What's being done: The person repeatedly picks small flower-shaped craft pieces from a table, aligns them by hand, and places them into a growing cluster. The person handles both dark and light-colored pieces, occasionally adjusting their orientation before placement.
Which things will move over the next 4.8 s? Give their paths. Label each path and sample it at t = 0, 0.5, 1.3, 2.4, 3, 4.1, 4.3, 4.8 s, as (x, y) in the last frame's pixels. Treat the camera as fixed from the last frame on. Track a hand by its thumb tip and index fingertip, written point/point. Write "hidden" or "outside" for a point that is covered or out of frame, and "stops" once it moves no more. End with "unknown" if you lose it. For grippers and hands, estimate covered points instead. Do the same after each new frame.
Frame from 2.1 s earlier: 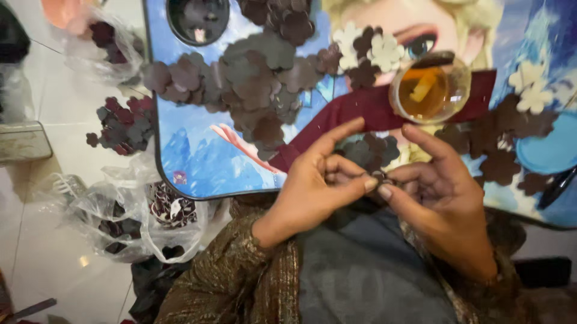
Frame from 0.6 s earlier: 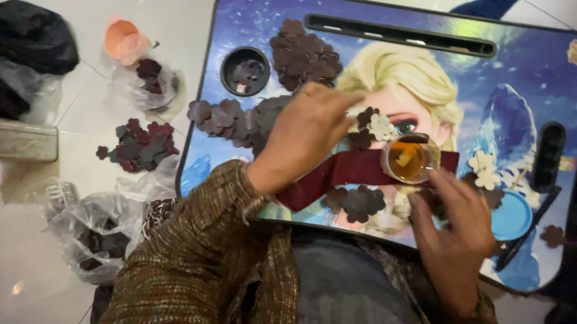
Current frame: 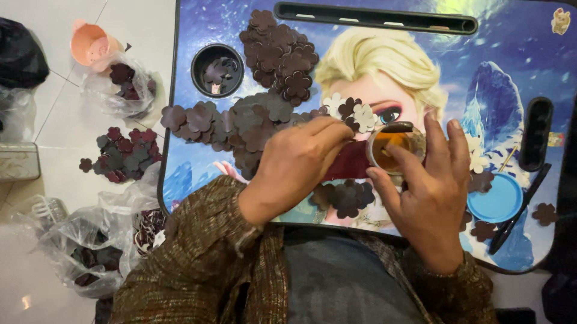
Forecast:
small brown flower with white back: (373, 111) (329, 122) (342, 94) (329, 73) (330, 83) (340, 73) (348, 74) (346, 76)
left hand: (342, 144)/(346, 135) (324, 108)/(323, 94) (319, 64)/(319, 27) (301, 32)/outside (299, 29)/(312, 6) outside outside outside
right hand: (370, 172)/(393, 148) (379, 127)/(405, 102) (355, 76)/(342, 53) (334, 56)/(321, 31) (328, 41)/outside (336, 38)/outside (343, 38)/outside (342, 42)/outside

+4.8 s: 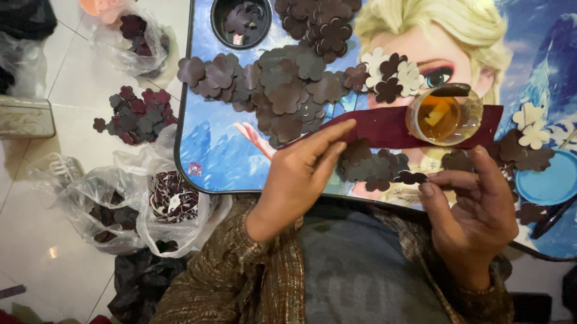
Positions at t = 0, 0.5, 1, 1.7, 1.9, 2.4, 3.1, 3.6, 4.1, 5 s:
small brown flower with white back: (412, 178) (361, 200) (363, 197) (388, 201) (389, 199) (425, 187) (406, 169) (401, 155) (398, 132) (397, 80)
brown flower cutout: (355, 155) hidden hidden outside stops
dark brown flower cutout: hidden hidden hidden hidden hidden (381, 171) (390, 164) (394, 152) (397, 134) (396, 82)
left hand: (342, 148)/(347, 123) (350, 170)/(362, 147) (330, 134)/(329, 117) (368, 179)/(368, 160) (364, 166)/(365, 155) (361, 155)/(377, 151) (371, 147)/(396, 139) (373, 135)/(397, 127) (389, 139)/(392, 101) (385, 79)/(389, 46)
right hand: (428, 187)/(478, 152) (376, 202)/(382, 166) (376, 198)/(388, 149) (402, 203)/(438, 150) (403, 201)/(443, 146) (444, 189)/(488, 138) (427, 174)/(473, 116) (423, 156)/(475, 99) (418, 135)/(474, 72) (435, 74)/(492, 12)

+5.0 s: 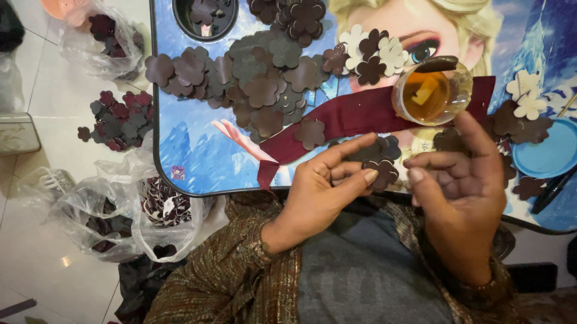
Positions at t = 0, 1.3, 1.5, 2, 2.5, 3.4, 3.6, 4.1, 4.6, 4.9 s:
small brown flower with white back: (381, 174) (373, 115) (371, 104) (369, 87) (372, 71) (371, 62) (371, 70) (335, 45) outside outside
dark brown flower cutout: (380, 176) (372, 118) (370, 106) (368, 89) (371, 74) (371, 64) (371, 72) (335, 47) outside outside
left hand: (370, 176)/(372, 137) (362, 113)/(361, 70) (357, 99)/(354, 56) (359, 85)/(358, 40) (361, 71)/(364, 29) (358, 59)/(358, 17) (358, 65)/(359, 18) (320, 49)/outside outside outside
right hand: (414, 173)/(461, 118) (392, 115)/(439, 42) (411, 100)/(457, 34) (385, 89)/(437, 8) (387, 78)/outside (368, 83)/outside (374, 87)/outside (437, 86)/outside (381, 130)/(461, 62) (391, 130)/(475, 64)

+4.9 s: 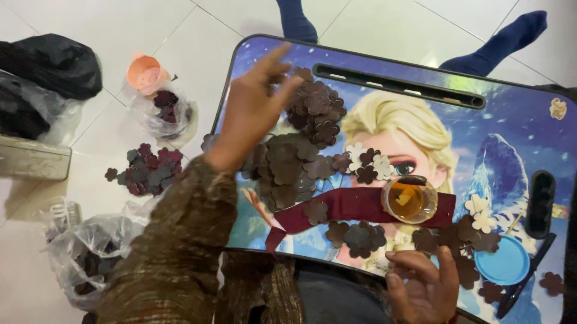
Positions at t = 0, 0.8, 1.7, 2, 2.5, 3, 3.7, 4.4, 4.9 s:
bunch of gray-brown flower cutouts: (210, 143) (224, 175) (251, 209) stops
small brown flower with white back: hidden hidden hidden hidden hidden hidden hidden (373, 224) (384, 249)
left hand: (297, 83)/(285, 46) (266, 175)/(257, 138) (333, 213)/(336, 197) (372, 209)/(382, 189) (369, 203)/(376, 186) (377, 206)/(373, 199) (367, 198)/(372, 183) (356, 215)/(360, 214) (368, 244)/(372, 242)
right hand: (392, 274)/(452, 247) (407, 291)/(467, 265) (414, 305)/(473, 282) (414, 311)/(472, 286) (425, 301)/(471, 270) (392, 247)/(417, 224) (392, 263)/(423, 240) (412, 276)/(421, 252) (401, 271)/(387, 252)

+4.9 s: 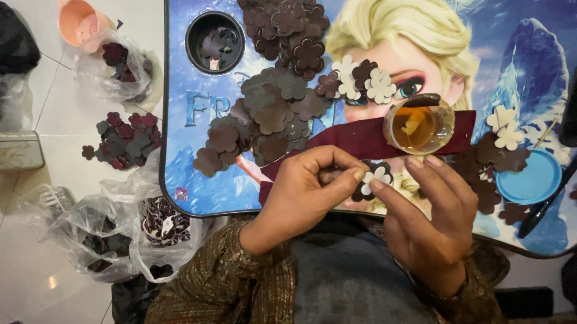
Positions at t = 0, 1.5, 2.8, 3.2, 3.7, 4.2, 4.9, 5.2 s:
small brown flower with white back: (375, 179) (368, 212) (367, 213) (366, 216) (363, 217) (360, 219) (363, 220) (391, 232)
dark brown flower cutout: hidden hidden hidden hidden hidden hidden (294, 189) (355, 211)
left hand: (357, 176)/(362, 173) (358, 197)/(363, 197) (276, 138)/(270, 125) (272, 140)/(275, 125) (273, 140)/(270, 133) (264, 141)/(269, 128) (277, 183)/(276, 168) (338, 206)/(357, 191)
right hand: (395, 198)/(377, 182) (383, 208)/(425, 180) (383, 219)/(414, 187) (381, 221)/(411, 191) (377, 222)/(406, 192) (377, 223)/(402, 194) (382, 226)/(412, 194) (408, 237)/(445, 192)

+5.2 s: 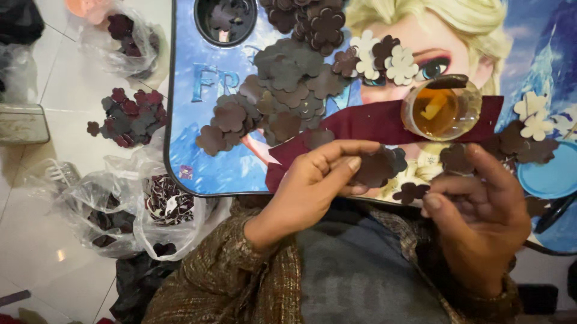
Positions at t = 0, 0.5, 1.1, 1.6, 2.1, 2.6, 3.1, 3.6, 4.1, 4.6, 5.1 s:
small brown flower with white back: (410, 193) (398, 184) (386, 180) (384, 181) (378, 179) (376, 187) (379, 185) (375, 188) (375, 189) (372, 180) outside
dark brown flower cutout: (373, 168) (383, 178) (384, 180) (383, 182) (377, 181) (375, 189) (378, 186) (375, 190) (375, 191) (372, 182) outside
left hand: (356, 161)/(376, 148) (369, 177)/(386, 152) (365, 178)/(380, 146) (366, 182)/(372, 143) (366, 183)/(366, 138) (372, 189)/(364, 132) (369, 186)/(361, 133) (370, 196)/(366, 140) (365, 192)/(365, 145) (362, 183)/(362, 135) (284, 3)/outside
right hand: (429, 197)/(474, 149) (418, 186)/(450, 134) (407, 184)/(444, 133) (400, 185)/(439, 135) (402, 193)/(443, 138) (391, 197)/(426, 137) (385, 201)/(427, 137) (400, 199)/(446, 137) (392, 198)/(440, 134) (379, 201)/(441, 131) (402, 162)/(466, 107)

